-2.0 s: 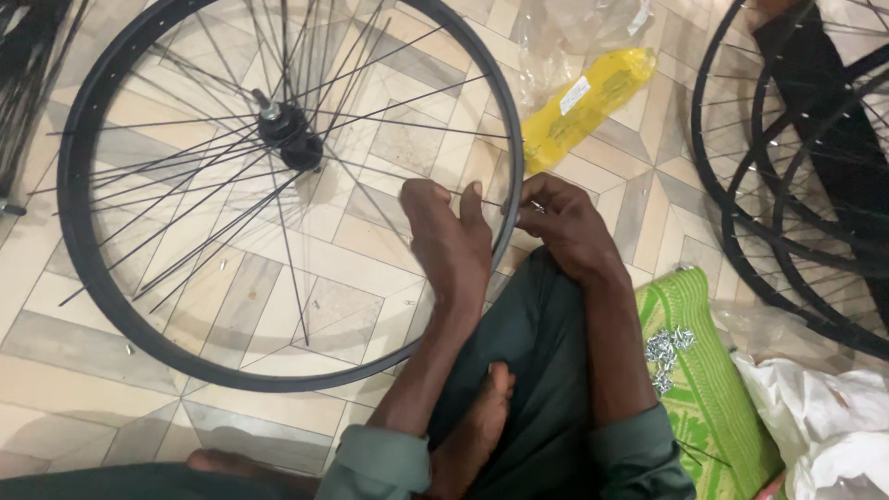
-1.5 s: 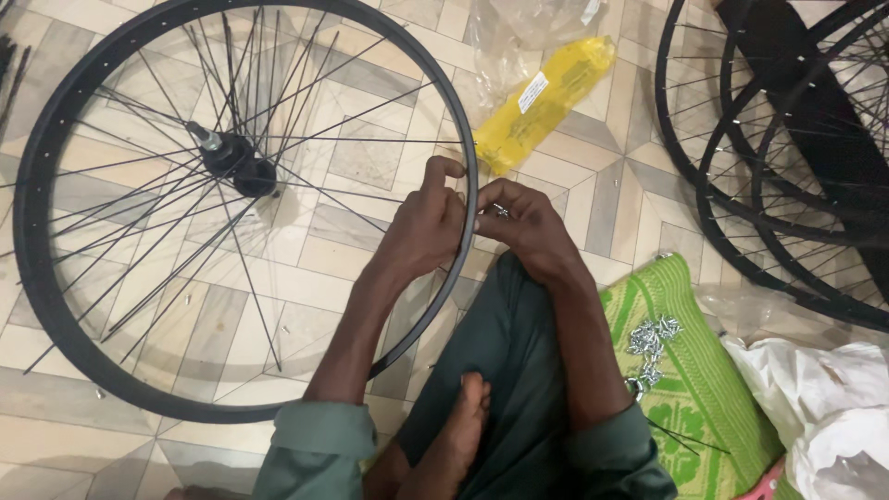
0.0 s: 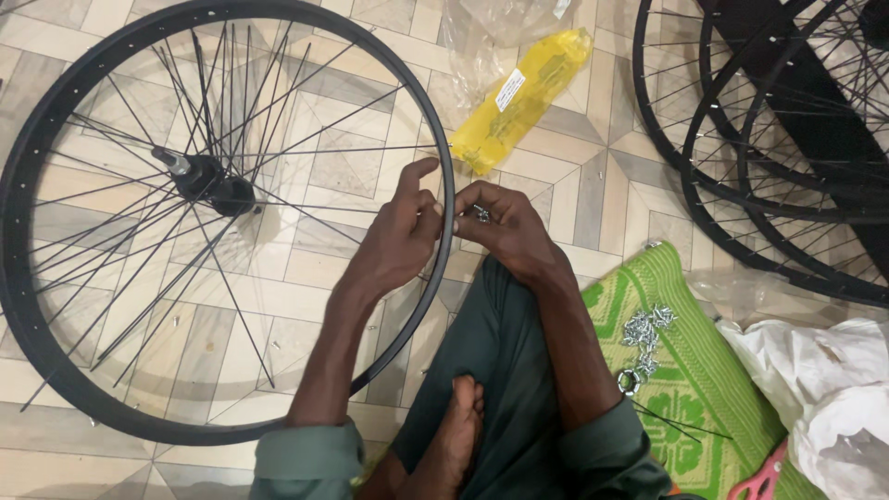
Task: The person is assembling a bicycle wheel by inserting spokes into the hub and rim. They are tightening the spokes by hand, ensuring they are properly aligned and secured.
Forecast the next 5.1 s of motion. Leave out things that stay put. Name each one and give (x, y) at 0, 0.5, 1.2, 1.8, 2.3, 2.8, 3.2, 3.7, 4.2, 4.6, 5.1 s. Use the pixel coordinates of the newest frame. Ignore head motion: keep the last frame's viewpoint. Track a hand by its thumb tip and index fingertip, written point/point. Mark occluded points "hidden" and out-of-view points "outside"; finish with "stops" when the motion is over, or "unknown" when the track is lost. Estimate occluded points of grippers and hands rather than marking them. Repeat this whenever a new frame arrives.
black bicycle wheel with loose spokes: (226, 211) (223, 214) (222, 211) (205, 222) (202, 219) (201, 217) (201, 217) (205, 218) (217, 215) stops
handful of silver spoke nipples: (481, 212) (480, 213) hidden hidden hidden (480, 220) (478, 223) (477, 228) (480, 232) stops
left hand: (433, 210)/(432, 162) (425, 212)/(414, 170) (409, 243)/(402, 242) (406, 206)/(403, 208) (400, 199)/(398, 205) (396, 199)/(396, 205) (391, 202)/(392, 209) (425, 225)/(418, 195) (434, 228)/(428, 176) (431, 227)/(428, 177) (440, 223)/(432, 168)
right hand: (453, 227)/(451, 217) (453, 225)/(451, 218) (480, 193)/(474, 179) (483, 188)/(478, 187) (455, 226)/(458, 218) (455, 232)/(461, 223) (451, 233)/(458, 217) (449, 240)/(452, 229) stops

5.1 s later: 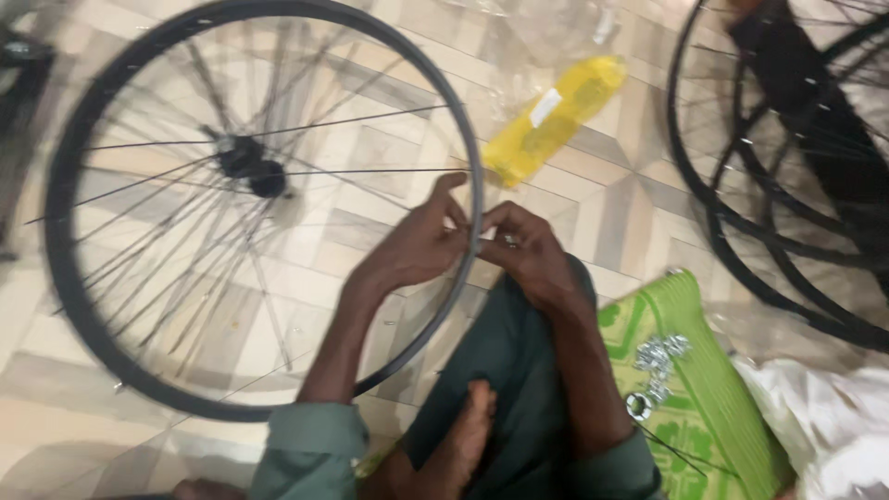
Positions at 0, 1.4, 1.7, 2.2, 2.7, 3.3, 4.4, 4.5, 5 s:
black bicycle wheel with loose spokes: (261, 200) (280, 201) (266, 201) (249, 186) (243, 193) (237, 195) (263, 203) (270, 203) (245, 209)
left hand: (472, 228)/(469, 174) (264, 247)/(238, 224) (234, 185)/(243, 178) (184, 151)/(213, 138) (267, 198)/(269, 186) (388, 231)/(304, 216) (403, 218)/(419, 234) stops
right hand: (475, 248)/(480, 233) (474, 238)/(479, 224) (479, 223)/(477, 218) (450, 135)/(465, 147) (436, 130)/(449, 138) (443, 136)/(454, 144) (478, 128)/(463, 150) (487, 142)/(469, 148) (506, 200)/(502, 188)

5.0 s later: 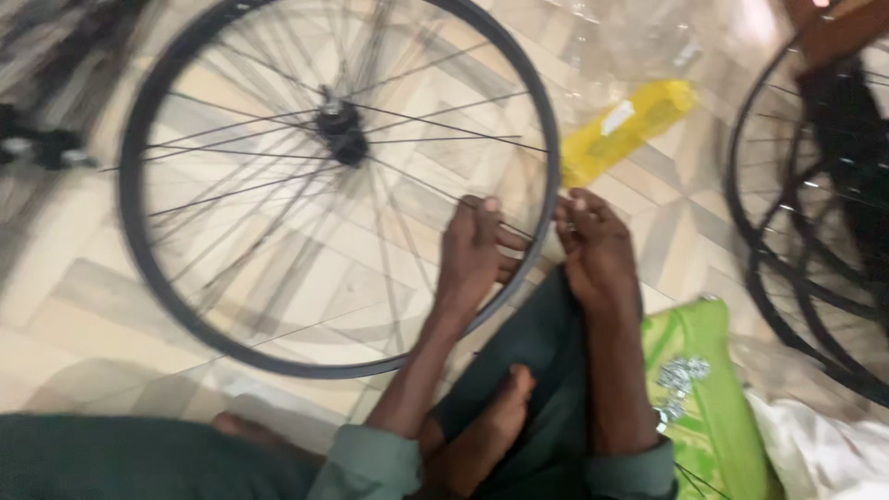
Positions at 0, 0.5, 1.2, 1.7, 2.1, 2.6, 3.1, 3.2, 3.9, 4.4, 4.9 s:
left hand: (490, 199)/(501, 217) (513, 202)/(511, 216) (510, 185)/(515, 212) (509, 187)/(514, 214) (508, 186)/(513, 214) (509, 191)/(514, 214) (509, 188)/(514, 213) (508, 189)/(515, 214) (509, 191)/(513, 217) (513, 194)/(505, 216) (548, 220)/(542, 184)
right hand: (578, 201)/(573, 189) (575, 220)/(579, 217) (573, 227)/(571, 223) (564, 229)/(568, 220) (551, 229)/(566, 219) (550, 229)/(551, 222) (572, 228)/(568, 221) (563, 233)/(566, 226) (555, 237)/(565, 225) stops

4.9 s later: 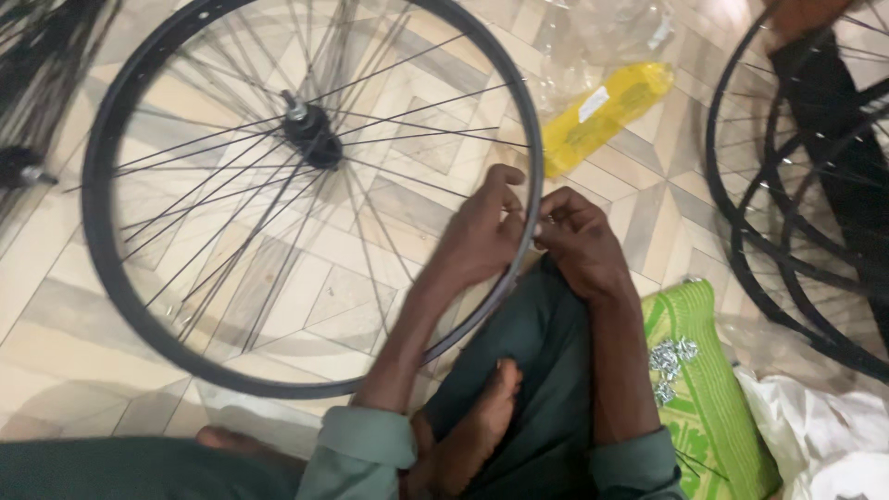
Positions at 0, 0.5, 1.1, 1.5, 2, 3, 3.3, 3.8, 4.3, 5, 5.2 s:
black bicycle wheel with loose spokes: (313, 175) (309, 174) (311, 173) (314, 176) (318, 176) (318, 184) (322, 186) (327, 186) (324, 184) (327, 182) (331, 179)
left hand: (526, 212)/(517, 175) (523, 214)/(520, 161) (520, 216)/(520, 155) (526, 216)/(515, 158) (519, 218)/(524, 166) (522, 215)/(529, 179) (527, 218)/(532, 183) (532, 216)/(536, 169) (528, 219)/(531, 174) (527, 216)/(523, 172) (460, 203)/(423, 162)
right hand: (533, 224)/(540, 215) (532, 228)/(537, 217) (531, 229)/(536, 217) (529, 229)/(534, 220) (533, 234)/(537, 224) (538, 232)/(541, 220) (539, 237)/(545, 227) (552, 243)/(555, 223) (541, 237)/(542, 229) stops

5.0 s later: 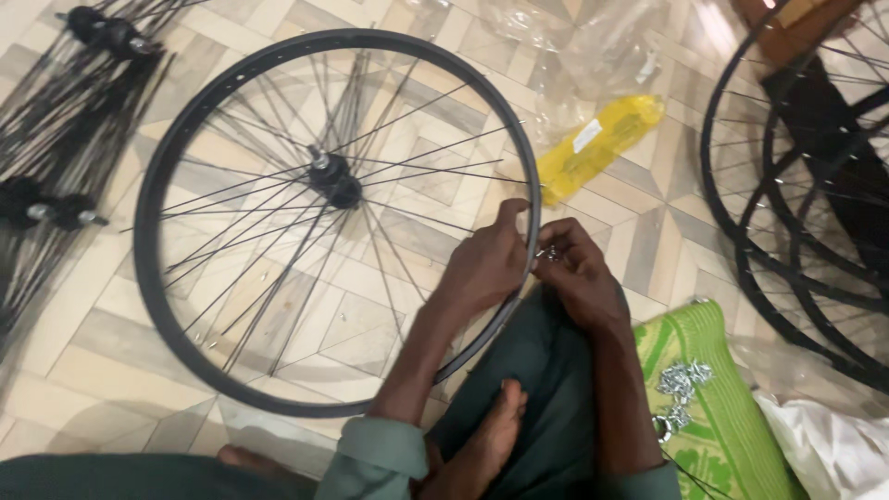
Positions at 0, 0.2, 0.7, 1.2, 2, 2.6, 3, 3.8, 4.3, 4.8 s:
handful of silver spoke nipples: (550, 253) (551, 250) (554, 246) hidden hidden (558, 269) hidden hidden hidden hidden
left hand: (521, 241)/(516, 200) (455, 230)/(418, 194) (476, 288)/(470, 288) (490, 243)/(491, 259) (496, 236)/(494, 246) (497, 237)/(489, 242) (496, 235)/(481, 240) (522, 258)/(518, 210) (524, 250)/(517, 204) (525, 263)/(518, 210)
right hand: (535, 265)/(542, 241) (535, 261)/(539, 243) (537, 253)/(538, 240) (549, 233)/(550, 222) (537, 268)/(543, 261) (533, 275)/(543, 265) (529, 266)/(535, 257) (537, 272)/(538, 255) (536, 268)/(536, 254) (527, 269)/(532, 254)

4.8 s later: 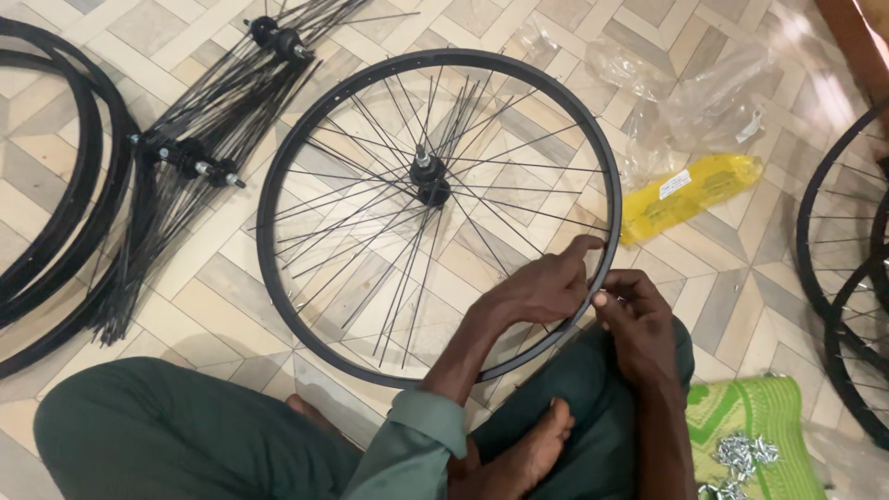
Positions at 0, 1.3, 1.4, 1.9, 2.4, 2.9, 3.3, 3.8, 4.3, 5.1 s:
black bicycle wheel with loose spokes: (438, 212) (423, 210) (423, 209) (422, 202) stops
left hand: (597, 290)/(598, 239) (427, 237)/(408, 198) (407, 240)/(386, 202) (497, 222)/(463, 217) (499, 220)/(503, 209) (408, 209)/(392, 170) (404, 194)/(380, 164) (434, 213)/(407, 193) (432, 211)/(418, 205) (398, 135)/(396, 139)
right hand: (596, 298)/(603, 285) (564, 312)/(580, 284) (561, 310)/(579, 285) (561, 297)/(581, 269) (569, 291)/(582, 267) (570, 277)/(569, 265) (569, 275)/(568, 265) (582, 264)/(587, 254) (554, 282)/(565, 267) (547, 288)/(563, 274)

